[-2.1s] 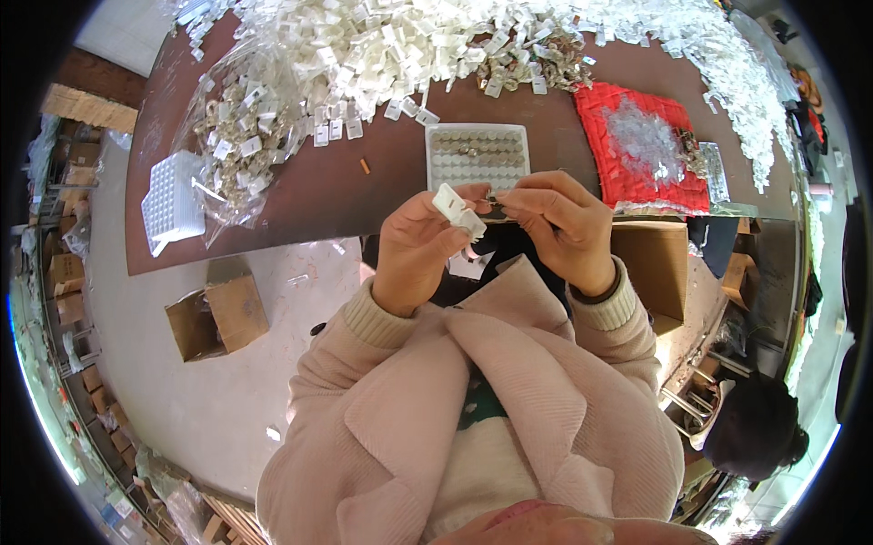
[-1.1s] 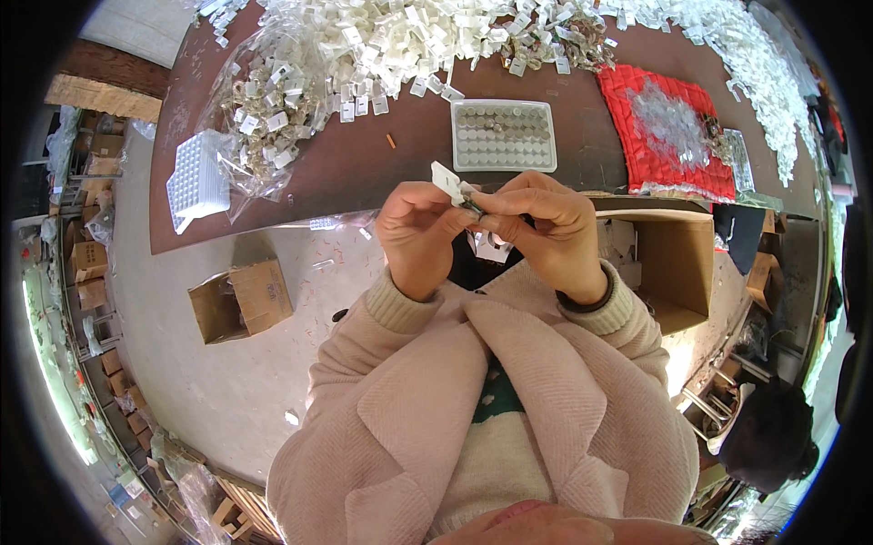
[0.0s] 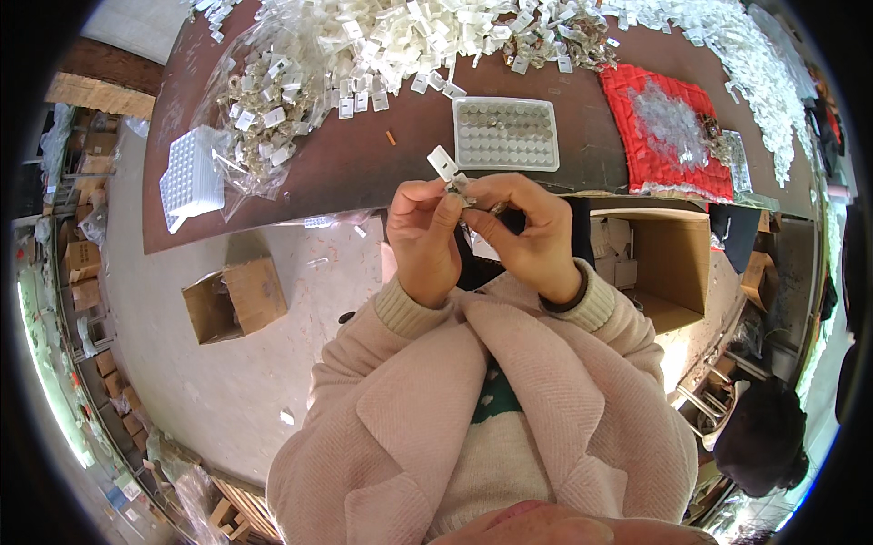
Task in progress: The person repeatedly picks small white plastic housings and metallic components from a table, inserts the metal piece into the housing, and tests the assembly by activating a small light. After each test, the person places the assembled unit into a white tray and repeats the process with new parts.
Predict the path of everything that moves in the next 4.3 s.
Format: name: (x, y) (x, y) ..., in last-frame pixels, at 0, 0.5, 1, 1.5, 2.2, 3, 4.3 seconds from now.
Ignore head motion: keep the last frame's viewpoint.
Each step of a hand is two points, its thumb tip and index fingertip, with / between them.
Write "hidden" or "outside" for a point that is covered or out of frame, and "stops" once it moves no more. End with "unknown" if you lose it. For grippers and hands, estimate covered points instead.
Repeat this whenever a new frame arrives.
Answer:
small white hinged plastic housing: (449, 173) (445, 161) (463, 160) (472, 166) (459, 159) (462, 161) (467, 196)
LED wire bundle with green circuit board: (464, 218) (469, 213) (474, 217) (476, 226) (470, 218) (473, 220) (464, 246)
left hand: (446, 199)/(433, 188) (439, 182)/(434, 169) (449, 184)/(451, 167) (454, 187)/(460, 173) (446, 174)/(449, 166) (448, 180)/(452, 169) (446, 192)/(464, 175)
right hand: (469, 218)/(470, 186) (521, 136)/(518, 125) (509, 151)/(504, 138) (494, 179)/(481, 164) (506, 144)/(503, 128) (484, 171)/(479, 162) (482, 211)/(480, 199)

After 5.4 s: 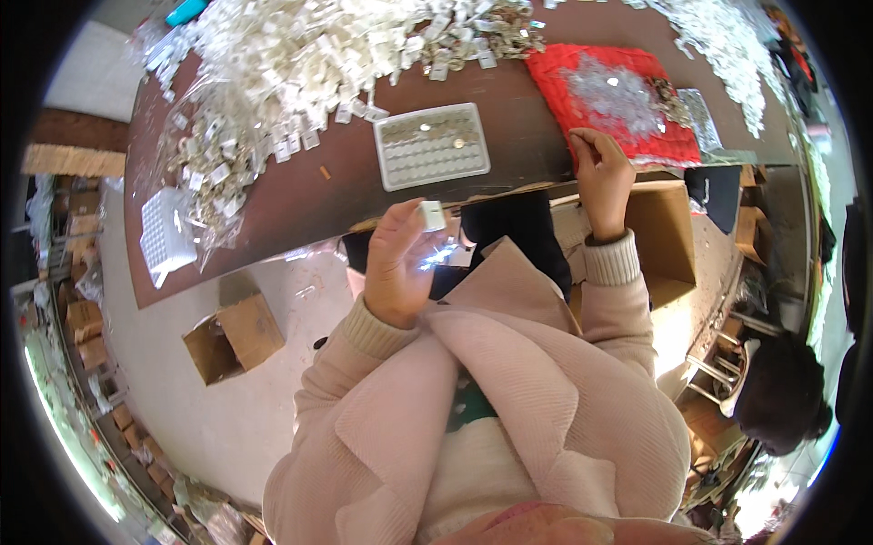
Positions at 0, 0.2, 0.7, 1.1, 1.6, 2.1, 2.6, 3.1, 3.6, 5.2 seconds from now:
small white hinged plastic housing: (432, 215) (440, 216) (430, 223) (417, 213) (385, 211) (383, 218) (422, 174) (321, 179) hidden (424, 159)
LED wire bundle with green circuit board: (439, 255) (443, 255) (434, 258) (426, 243) (404, 236) (408, 239) hidden hidden hidden hidden
LED wire bundle with green circuit board: hidden hidden hidden hidden hidden (481, 45) (473, 101) (409, 99) hidden (467, 165)
small coil of LED wire: hidden hidden hidden hidden hidden hidden (475, 127) (379, 106) (347, 143) (347, 143)
left hand: (411, 216)/(422, 201) (419, 221)/(423, 200) (411, 227)/(415, 210) (400, 213)/(407, 195) (378, 201)/(392, 195) (380, 206)/(392, 202) (433, 165)/(436, 145) (346, 154)/(334, 139) (378, 189)/(390, 178) (424, 187)/(419, 157)
right hand: (575, 138)/(575, 132) (479, 198)/(472, 193) (451, 213)/(443, 207) (455, 155)/(448, 142) (478, 59)/(478, 55) (467, 47)/(468, 43) (487, 89)/(479, 83) (417, 94)/(408, 88) (413, 204)/(398, 167) (445, 168)/(441, 149)

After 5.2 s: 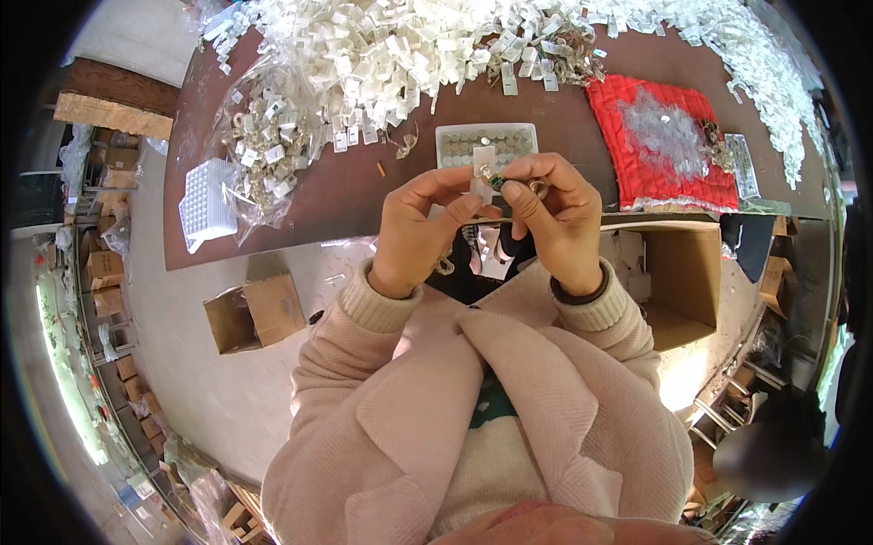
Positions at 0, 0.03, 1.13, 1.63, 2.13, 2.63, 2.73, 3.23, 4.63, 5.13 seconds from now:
small white hinged plastic housing: (483, 173) (481, 176) (430, 202) (430, 204) (424, 197) (431, 191) (435, 190) (456, 187) (465, 190) (457, 189)
LED wire bundle with green circuit board: (525, 187) (523, 189) (486, 231) (484, 229) (445, 264) (447, 252) (449, 251) (457, 252) (464, 262) (457, 257)
left hand: (480, 200)/(478, 170) (476, 203)/(477, 176) (442, 228)/(421, 211) (434, 226)/(417, 212) (422, 217)/(419, 211) (425, 205)/(422, 197) (428, 205)/(426, 196) (442, 206)/(443, 193) (451, 209)/(459, 203) (446, 201)/(451, 194)
right hand: (504, 186)/(503, 168) (503, 189)/(502, 171) (461, 239)/(456, 215) (467, 232)/(468, 223) (447, 238)/(450, 208) (532, 162)/(524, 148) (531, 161)/(524, 149) (503, 182)/(496, 168) (480, 212)/(473, 192) (540, 164)/(538, 150)

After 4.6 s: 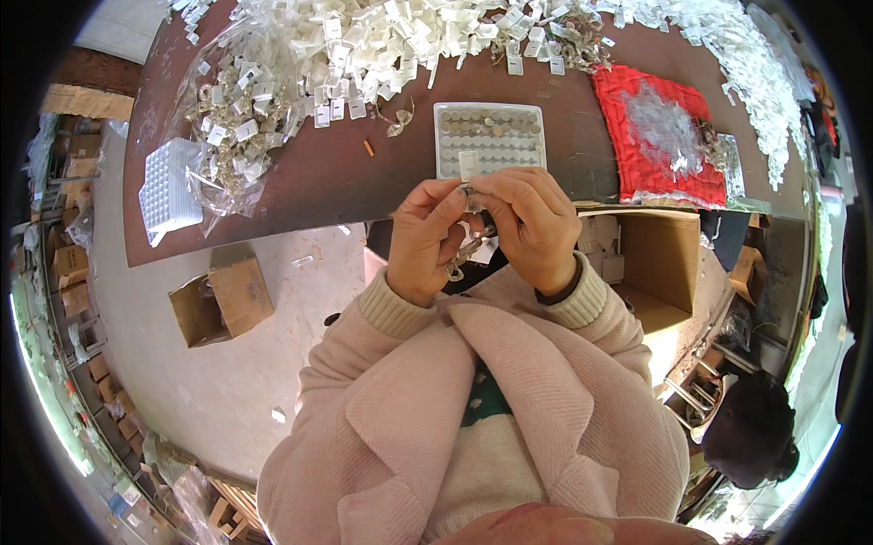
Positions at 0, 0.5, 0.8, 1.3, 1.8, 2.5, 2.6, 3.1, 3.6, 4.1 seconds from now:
small white hinged plastic housing: (469, 176) (457, 173) (467, 172) (456, 179) (471, 204) (448, 210) (443, 210) (471, 205) stops
LED wire bundle with green circuit board: (465, 253) (456, 247) (466, 250) (455, 259) (453, 273) (460, 281) (449, 272) (464, 253) (463, 256) (464, 261)
left hand: (452, 195)/(459, 188) (444, 186)/(449, 179) (450, 192)/(454, 182) (440, 198)/(450, 188) (450, 206)/(466, 203) (422, 195)/(453, 191) (419, 198)/(455, 189) (446, 189)/(473, 199) (447, 197)/(475, 204) (450, 197)/(470, 198)
right hand: (487, 201)/(484, 180) (543, 150)/(543, 136) (499, 185)/(494, 173) (474, 218)/(466, 195) (474, 189)/(471, 177) (468, 223)/(460, 209) (466, 229)/(460, 209) (629, 143)/(633, 134) (632, 160)/(635, 154) (644, 156)/(648, 148)

